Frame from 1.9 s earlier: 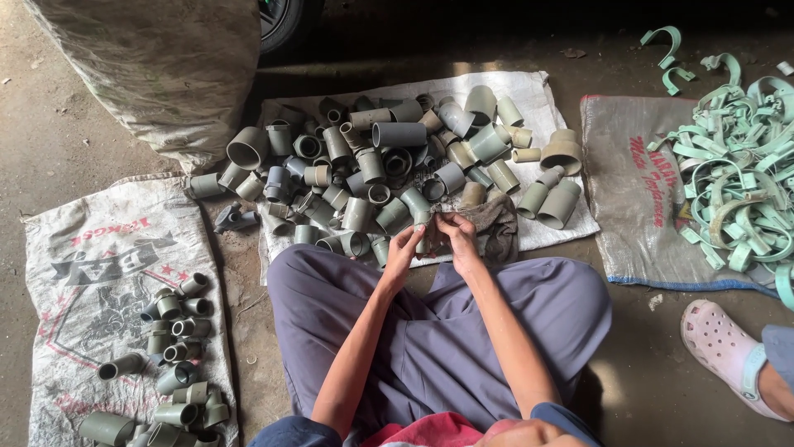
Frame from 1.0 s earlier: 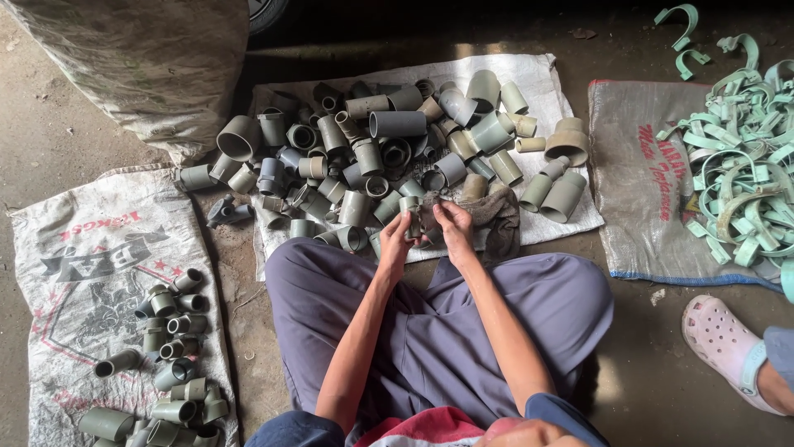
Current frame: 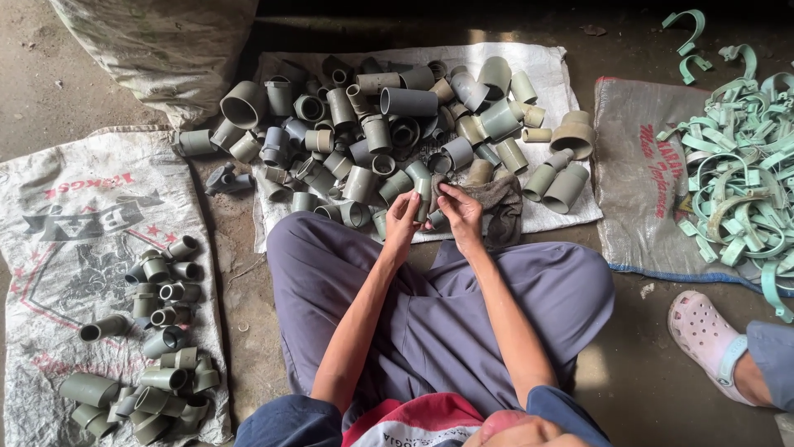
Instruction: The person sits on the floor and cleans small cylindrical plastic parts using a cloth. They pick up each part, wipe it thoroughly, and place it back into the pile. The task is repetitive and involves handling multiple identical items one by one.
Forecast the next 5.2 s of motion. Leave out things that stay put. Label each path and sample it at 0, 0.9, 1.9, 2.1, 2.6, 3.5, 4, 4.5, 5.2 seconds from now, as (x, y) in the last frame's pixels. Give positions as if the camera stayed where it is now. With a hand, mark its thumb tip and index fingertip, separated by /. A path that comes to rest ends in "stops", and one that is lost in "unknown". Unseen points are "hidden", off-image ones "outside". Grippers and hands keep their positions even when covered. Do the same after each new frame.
small gray-green plastic pipe elbow: (423, 195) (435, 201) (427, 199) (425, 198) (430, 190) (435, 198) (433, 190) (442, 197) (439, 195)
small gray-brown wiping cloth: (440, 205) (455, 203) (448, 203) (446, 202) (450, 201) (453, 199) (450, 204) (461, 199) (458, 195)
left hand: (418, 193)/(421, 192) (428, 197)/(431, 198) (420, 197)/(425, 200) (416, 196)/(422, 201) (431, 199)/(432, 196) (442, 211)/(439, 198) (428, 202)/(428, 199) (436, 206)/(437, 204) (443, 213)/(444, 204)
right hand: (435, 198)/(439, 184) (443, 189)/(448, 188) (439, 186)/(443, 183) (438, 185)/(441, 182) (439, 187)/(443, 183) (447, 189)/(452, 175) (437, 196)/(444, 193) (458, 190)/(460, 185) (453, 185)/(459, 181)

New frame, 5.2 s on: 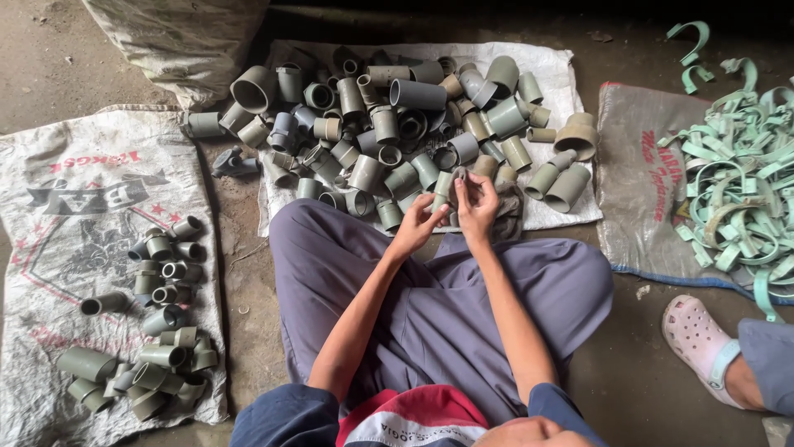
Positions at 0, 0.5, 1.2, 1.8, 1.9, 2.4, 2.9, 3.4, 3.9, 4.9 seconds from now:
small gray-green plastic pipe elbow: (443, 189) (435, 182) (429, 183) (403, 177) (402, 177) (406, 174) (434, 186) (442, 187) (445, 192) (442, 195)
small gray-brown wiping cloth: (463, 189) (457, 190) (458, 204) (454, 198) (457, 205) (464, 205) (456, 191) (461, 195) (460, 204) (454, 210)
left hand: (447, 206)/(447, 198) (438, 198)/(445, 195) (444, 203)/(449, 192) (437, 199)/(434, 188) (437, 200)/(434, 189) (436, 195)/(434, 189) (434, 201)/(424, 181) (440, 204)/(435, 181) (445, 207)/(441, 186) (438, 205)/(439, 198)
right hand: (459, 178)/(465, 175) (455, 177)/(464, 166) (445, 202)/(449, 190) (457, 202)/(465, 194) (453, 204)/(460, 202) (468, 183)/(467, 182) (453, 183)/(448, 180) (451, 192)/(457, 177) (459, 199)/(457, 196) (453, 202)/(450, 192)

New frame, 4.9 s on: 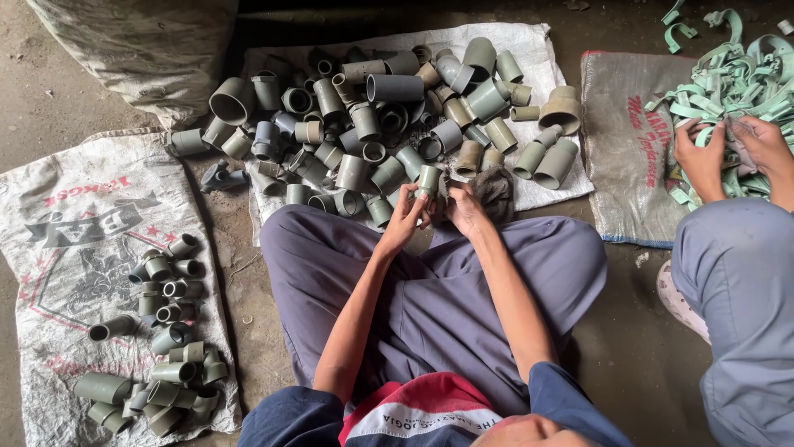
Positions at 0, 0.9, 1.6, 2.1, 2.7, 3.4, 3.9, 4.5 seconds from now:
left hand: (423, 195)/(424, 188) (413, 192)/(413, 183) (422, 197)/(421, 186) (422, 197)/(422, 190) (419, 196)/(421, 191) (418, 193)/(423, 190) (410, 191)/(422, 187) (402, 197)/(414, 190)
right hand: (439, 191)/(436, 181) (446, 168)/(442, 171) (445, 199)/(447, 184) (447, 199)/(441, 183) (447, 199)/(441, 184) (445, 193)/(439, 182) (446, 199)/(434, 176) (439, 207)/(425, 194)

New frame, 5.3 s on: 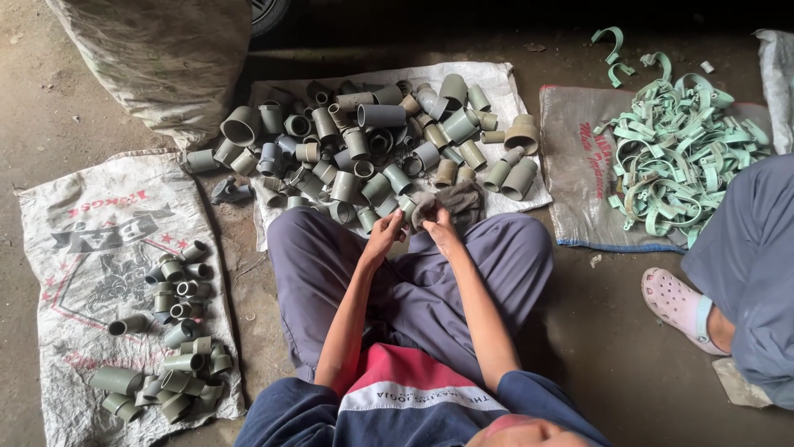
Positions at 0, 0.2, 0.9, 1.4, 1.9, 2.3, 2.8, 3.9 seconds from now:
small gray-green plastic pipe elbow: (408, 214) (407, 208) (404, 195) (402, 190) (404, 189) (402, 187) (412, 191) (407, 194)
left hand: (400, 210)/(408, 218) (400, 208)/(407, 221) (407, 203)/(399, 188) (406, 201)/(401, 183) (393, 182)/(400, 201) (401, 191)/(398, 187) (391, 185)/(403, 201) (400, 194)/(396, 197)
right hand: (419, 223)/(414, 203) (418, 220)/(416, 199) (416, 211)/(409, 199) (414, 202)/(410, 196) (422, 203)/(416, 195) (420, 204)/(414, 197) (431, 201)/(423, 195) (422, 206)/(417, 196)

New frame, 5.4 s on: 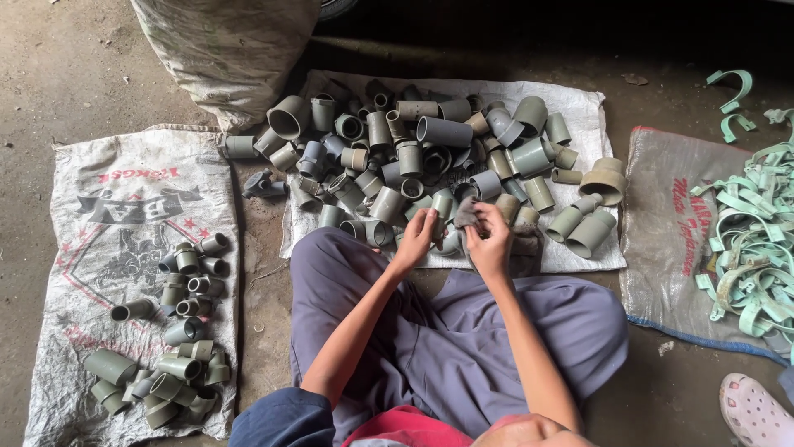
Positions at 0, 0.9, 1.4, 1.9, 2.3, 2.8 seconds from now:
small gray-green plastic pipe elbow: (440, 209) (442, 211) (444, 215) (439, 211) (456, 213) (457, 221)
small gray-brown wiping cloth: (466, 215) (458, 219) (462, 218) (452, 227) (457, 238) (460, 245)
left hand: (434, 211)/(444, 215) (436, 216)/(441, 218) (449, 219)/(442, 219) (439, 217)/(436, 217) (425, 226)/(427, 208) (359, 266)/(363, 257)
right hand: (468, 225)/(476, 207) (460, 227)/(460, 219) (459, 219)/(461, 211) (445, 221)/(446, 207) (453, 222)/(449, 226) (455, 232)/(452, 227)

